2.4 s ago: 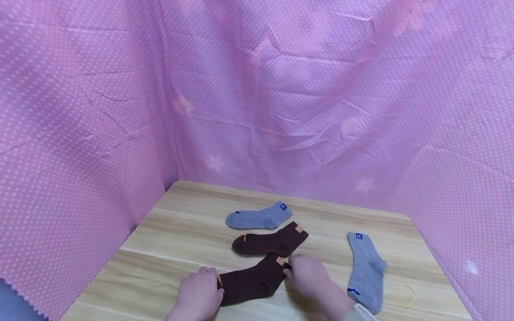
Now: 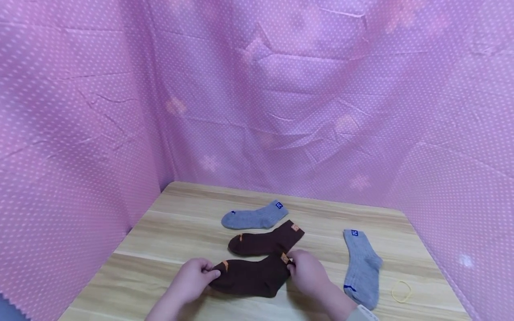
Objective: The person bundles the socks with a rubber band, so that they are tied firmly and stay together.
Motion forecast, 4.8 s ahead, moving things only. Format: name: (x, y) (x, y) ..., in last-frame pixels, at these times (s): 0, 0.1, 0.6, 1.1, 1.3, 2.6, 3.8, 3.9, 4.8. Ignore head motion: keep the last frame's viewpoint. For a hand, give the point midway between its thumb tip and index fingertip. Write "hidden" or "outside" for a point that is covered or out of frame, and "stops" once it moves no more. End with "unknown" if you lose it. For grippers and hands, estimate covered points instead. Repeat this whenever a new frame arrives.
brown sock: (252, 277) (253, 278) (261, 280) (274, 289) (278, 295) (281, 314) (280, 299) stops
left hand: (214, 273) (215, 271) (221, 268) (232, 271) (235, 274) (237, 289) (239, 273) (239, 272) (268, 304)
right hand: (284, 262) (285, 262) (298, 269) (313, 282) (318, 290) (324, 319) (323, 301) (324, 300) (310, 298)

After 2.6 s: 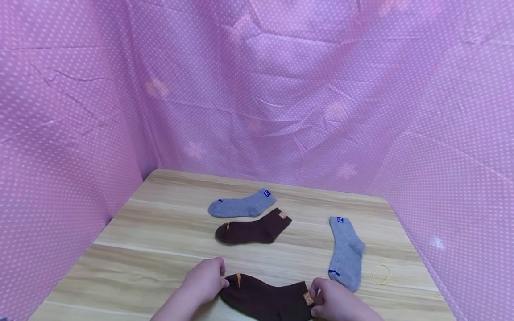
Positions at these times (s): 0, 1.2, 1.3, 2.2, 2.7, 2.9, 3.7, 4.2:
brown sock: (267, 301) (267, 286) stops
left hand: (223, 279) (225, 263) (225, 262) (254, 293) (248, 295) (250, 277) (216, 228) (219, 231)
right hand: (309, 305) (309, 287) (309, 286) (296, 285) (300, 289) (299, 279) (291, 224) (285, 221)

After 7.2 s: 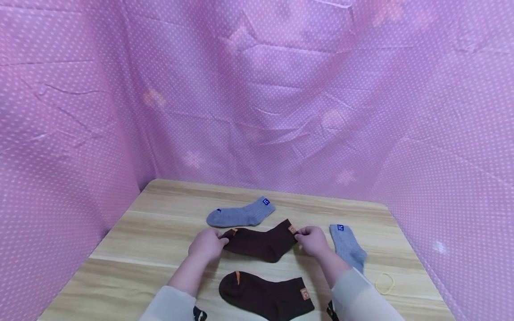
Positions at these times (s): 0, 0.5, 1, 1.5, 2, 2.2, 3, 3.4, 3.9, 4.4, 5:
brown sock: (259, 244) (262, 249) (263, 253) (265, 259) (266, 267) (267, 270) (265, 287) (265, 291) (265, 294) (265, 295) (271, 297)
left hand: (221, 242) (224, 242) (220, 245) (220, 249) (219, 254) (219, 257) (217, 266) (217, 271) (216, 275) (217, 277) (261, 305)
right hand: (294, 236) (296, 243) (301, 250) (305, 255) (308, 262) (309, 267) (308, 287) (307, 292) (307, 294) (309, 298) (301, 286)

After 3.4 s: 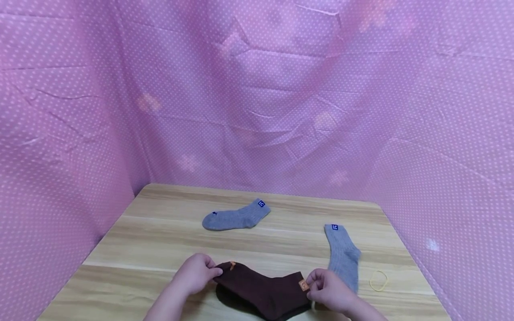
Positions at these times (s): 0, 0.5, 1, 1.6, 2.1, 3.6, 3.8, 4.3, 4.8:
left hand: (214, 272) (213, 277) (214, 279) (258, 304) (251, 305) (234, 283) (231, 275) (217, 250) (212, 236)
right hand: (303, 290) (303, 292) (305, 296) (297, 285) (298, 287) (295, 282) (290, 272) (278, 250) (278, 238)

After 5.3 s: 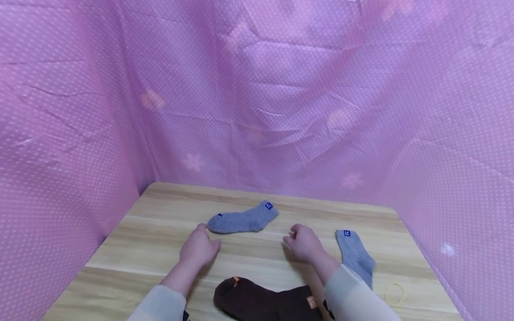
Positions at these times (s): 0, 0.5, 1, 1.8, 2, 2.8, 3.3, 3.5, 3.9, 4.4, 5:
gray sock: (243, 221) (243, 221) (245, 221) (245, 220) (244, 221) (244, 221) (245, 223) (246, 224) (247, 224) (250, 227) (255, 234)
right hand: (284, 233) (282, 225) (278, 221) (268, 213) (269, 212) (269, 214) (273, 218) (275, 218) (277, 219) (282, 220) (291, 229)

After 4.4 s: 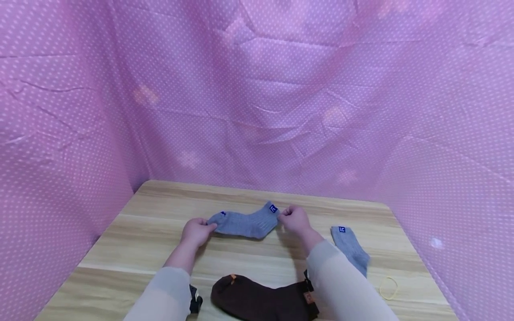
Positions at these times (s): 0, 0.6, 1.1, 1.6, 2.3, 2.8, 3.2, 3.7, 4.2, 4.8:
gray sock: (247, 224) (251, 231) (257, 239) (260, 245) (265, 255) (266, 265) (269, 272) (266, 285) (262, 295) (262, 299)
left hand: (208, 225) (211, 228) (215, 233) (219, 233) (220, 245) (220, 251) (221, 259) (219, 266) (217, 274) (214, 280)
right hand: (278, 217) (286, 225) (292, 234) (295, 237) (301, 247) (306, 256) (310, 269) (307, 289) (303, 300) (303, 304)

